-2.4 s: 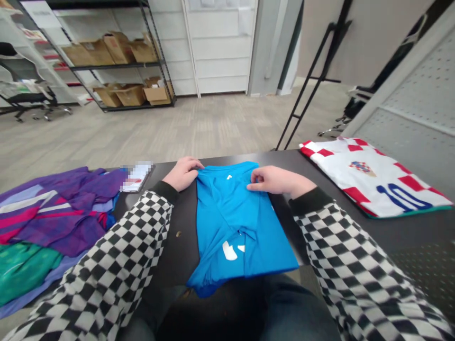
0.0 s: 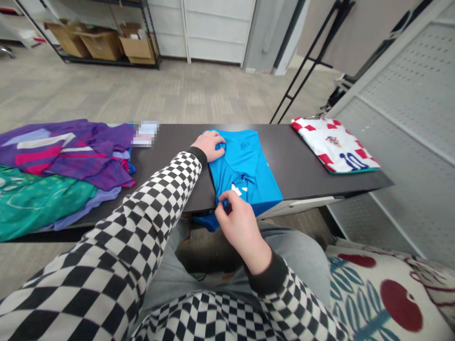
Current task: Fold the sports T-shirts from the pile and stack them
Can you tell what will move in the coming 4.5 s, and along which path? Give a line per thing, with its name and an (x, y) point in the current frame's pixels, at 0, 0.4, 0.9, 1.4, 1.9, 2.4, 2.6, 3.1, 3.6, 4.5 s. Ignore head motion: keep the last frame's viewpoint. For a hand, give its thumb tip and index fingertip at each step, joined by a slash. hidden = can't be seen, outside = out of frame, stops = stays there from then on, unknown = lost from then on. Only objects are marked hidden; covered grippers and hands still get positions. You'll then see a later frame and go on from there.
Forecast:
left hand: (223, 149)/(225, 144) (222, 149)/(225, 144) (222, 149)/(225, 144) (234, 156)/(235, 153) (234, 185)/(241, 186) (243, 186)/(239, 184) (242, 184)/(239, 183) (238, 186)/(241, 186) (220, 202)/(227, 186) (221, 212)/(232, 186)
right hand: (220, 205)/(219, 201) (239, 208)/(242, 204) (244, 207)/(242, 219) (241, 209)/(251, 224) (239, 212)/(247, 223) (239, 213)/(247, 224) (241, 213)/(250, 224) (241, 214)/(246, 225) (235, 218)/(234, 225) (234, 219)/(234, 224)

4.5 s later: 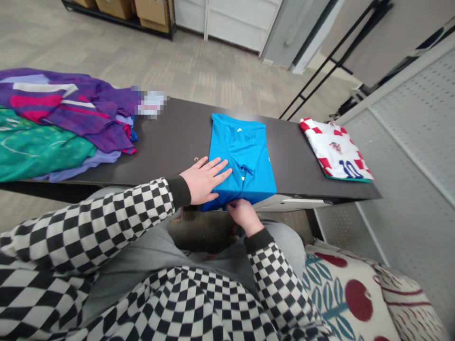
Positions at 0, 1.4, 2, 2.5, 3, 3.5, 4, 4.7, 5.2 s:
bright blue sports T-shirt: (240, 165) (237, 167) (239, 167) (238, 168) (239, 168) (238, 170) (237, 188) (239, 206) (243, 188)
left hand: (217, 194)/(232, 171) (213, 218)/(214, 217) (215, 208)/(209, 205) (212, 203)/(209, 208) (217, 207)/(213, 199) (213, 222)/(209, 219) (218, 223)/(219, 224) (218, 277)/(211, 263) (206, 242)/(220, 227)
right hand: (228, 205)/(226, 209) (229, 201)/(229, 205) (230, 201)/(227, 207) (234, 213)/(239, 216) (251, 206)/(253, 201) (238, 217)/(239, 209) (252, 226)/(250, 224) (285, 284)/(281, 271) (303, 242)/(298, 230)

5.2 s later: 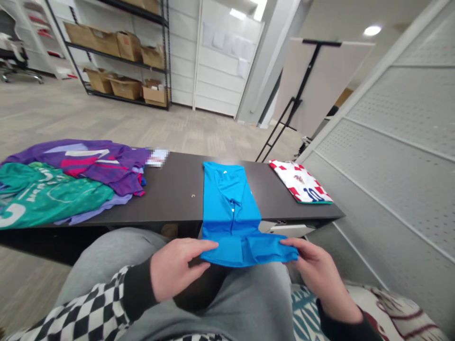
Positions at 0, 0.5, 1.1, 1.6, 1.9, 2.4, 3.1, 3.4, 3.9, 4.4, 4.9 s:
bright blue sports T-shirt: (232, 213) (233, 196) (227, 198) (229, 188) (227, 189) (223, 206) (218, 216) (223, 208) (225, 193) (218, 187) (226, 193)
left hand: (207, 263)/(217, 247) (217, 166)/(217, 167) (210, 162)/(206, 164) (213, 207)/(222, 198) (210, 224)/(222, 209) (201, 235)/(207, 236) (200, 182)/(200, 185) (198, 170)/(198, 173) (198, 159)/(202, 159) (200, 171)/(199, 173) (213, 211)/(208, 214)
right hand: (283, 252)/(278, 243) (253, 167)/(252, 167) (242, 168)/(244, 170) (257, 195)/(253, 190) (253, 223)/(245, 209) (267, 234)/(258, 229) (252, 191)/(253, 192) (238, 176)/(238, 176) (231, 159)/(234, 158) (230, 206)/(224, 203) (253, 190)/(247, 191)

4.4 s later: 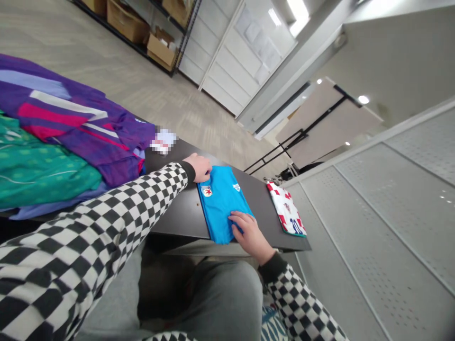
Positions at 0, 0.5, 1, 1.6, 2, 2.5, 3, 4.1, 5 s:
bright blue sports T-shirt: (225, 201) (238, 224) (246, 237) (271, 239) (287, 247) (305, 271) outside (344, 204) (318, 220)
left hand: (209, 176)/(205, 176) (221, 233)/(211, 232) (202, 214)/(210, 210) (215, 232)/(223, 218) (215, 239)/(226, 222) (224, 243)/(221, 238) (280, 291)/(272, 280) (315, 208)/(309, 208) (288, 233)/(285, 233)
right hand: (233, 227)/(227, 220) (256, 212)/(247, 210) (236, 233)/(233, 226) (240, 246)/(247, 226) (251, 248)/(251, 232) (266, 258)/(257, 249) (329, 306)/(317, 291) (331, 214)/(326, 211) (305, 237)/(303, 231)

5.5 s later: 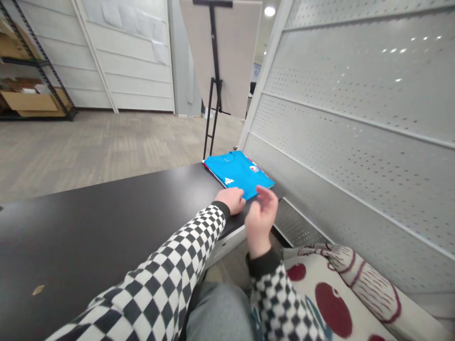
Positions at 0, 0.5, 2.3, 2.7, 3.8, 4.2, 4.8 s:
green patterned sports T-shirt: outside outside outside outside hidden outside (84, 245)
left hand: (242, 200)/(241, 201) (221, 207)/(223, 212) outside unknown

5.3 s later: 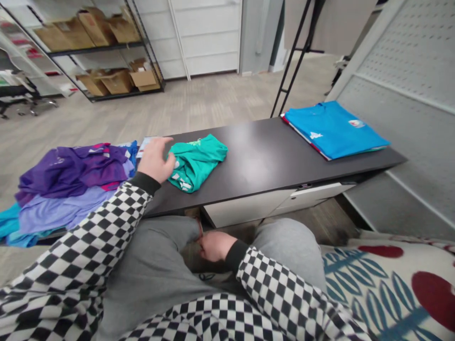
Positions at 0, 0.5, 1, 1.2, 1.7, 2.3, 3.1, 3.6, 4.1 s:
green patterned sports T-shirt: (197, 161) (201, 172) (212, 173) (209, 174) (193, 176) (210, 178) (216, 176) stops
left hand: (177, 158)/(175, 142) (186, 158)/(189, 155) (195, 171)/(192, 155) (207, 175)/(210, 172) (169, 156)/(158, 147) (179, 162)/(176, 150) (207, 183)/(204, 167) (206, 182)/(204, 166) (187, 182)/(191, 179)
right hand: (201, 253)/(204, 250) (202, 180)/(197, 164) (223, 156)/(218, 152) (208, 173)/(210, 155) (240, 154)/(240, 151) (260, 159)/(261, 151) (311, 186)/(304, 182) unknown

